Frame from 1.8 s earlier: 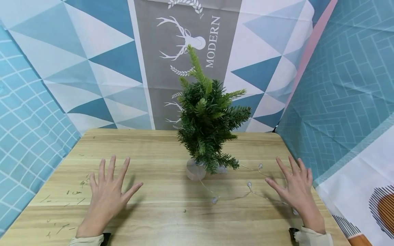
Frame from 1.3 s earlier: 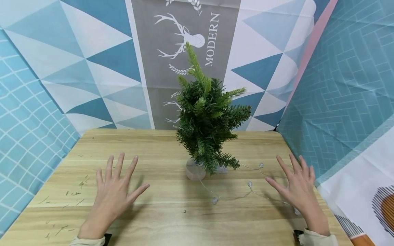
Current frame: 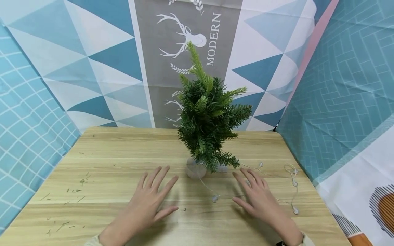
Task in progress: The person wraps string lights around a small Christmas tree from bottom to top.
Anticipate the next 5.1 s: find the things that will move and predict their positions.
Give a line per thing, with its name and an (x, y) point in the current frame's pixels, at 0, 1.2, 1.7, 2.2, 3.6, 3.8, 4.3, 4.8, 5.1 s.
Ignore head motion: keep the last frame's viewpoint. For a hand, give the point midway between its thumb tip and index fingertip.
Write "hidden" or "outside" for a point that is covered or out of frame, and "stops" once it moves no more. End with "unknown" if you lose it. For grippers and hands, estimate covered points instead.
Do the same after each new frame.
string lights with clear bulbs: (260, 166) (259, 184) (260, 182) (236, 181) (257, 165) (258, 165) (259, 164) stops
left hand: (174, 193) (211, 206) (211, 202) (202, 186) (202, 170) (201, 171) (199, 168) (195, 164) (192, 166)
right hand: (231, 188) (218, 205) (217, 202) (226, 187) (255, 140) (254, 139) (265, 141) (277, 143) (283, 144)

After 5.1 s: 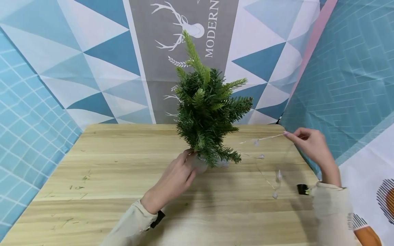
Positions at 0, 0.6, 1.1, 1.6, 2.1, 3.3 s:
string lights with clear bulbs: (260, 156) (261, 143) (276, 138) (279, 127) (277, 123) (257, 72)
left hand: (192, 162) (190, 162) (191, 168) (166, 163) (155, 155) (150, 82)
right hand: (287, 137) (312, 124) (325, 108) (310, 80) (298, 50) (257, 14)

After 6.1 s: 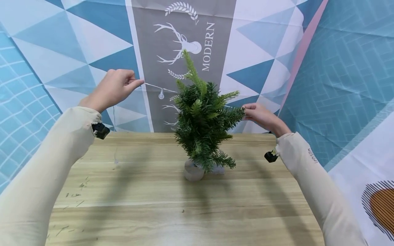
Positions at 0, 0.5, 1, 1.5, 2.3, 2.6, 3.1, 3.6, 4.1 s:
string lights with clear bulbs: (161, 92) (150, 104) (137, 118) (134, 139) (150, 154) (161, 156) (168, 181) (191, 182) (207, 156)
left hand: (130, 83) (120, 94) (104, 110) (109, 129) (134, 144) (146, 148) (169, 162) stops
right hand: (241, 112) (233, 122) (231, 127) (241, 137) (239, 148) (190, 176) (158, 185) (181, 192) (223, 163)

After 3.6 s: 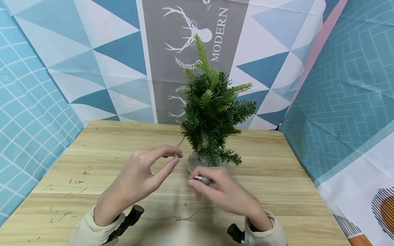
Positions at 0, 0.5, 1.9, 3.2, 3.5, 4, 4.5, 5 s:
string lights with clear bulbs: (197, 178) (214, 151) (233, 128) (228, 135) (227, 134) (227, 136) stops
left hand: (176, 159) (176, 156) (197, 138) (206, 142) (205, 142) (196, 143) (166, 132) (152, 93)
right hand: (186, 187) (231, 160) (294, 127) (279, 111) (253, 118) (255, 128) (254, 106) (252, 68)

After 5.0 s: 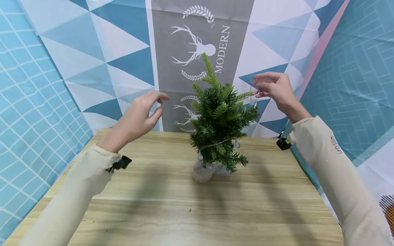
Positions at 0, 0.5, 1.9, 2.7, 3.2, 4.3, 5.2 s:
string lights with clear bulbs: (228, 141) (231, 141) (228, 141) (228, 142) (225, 142) (212, 146) (214, 147)
left hand: (161, 102) (185, 69) (168, 78) (161, 100) (160, 114) (195, 147) (202, 144)
right hand: (253, 79) (246, 57) (232, 82) (245, 76) (273, 92) (188, 165) (215, 158)

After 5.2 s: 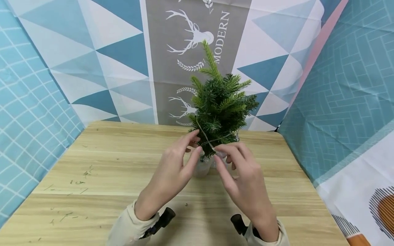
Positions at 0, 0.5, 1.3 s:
string lights with clear bulbs: (211, 143) (215, 137) (224, 130)
left hand: (198, 140) (197, 140) (211, 112)
right hand: (212, 155) (230, 140) (225, 69)

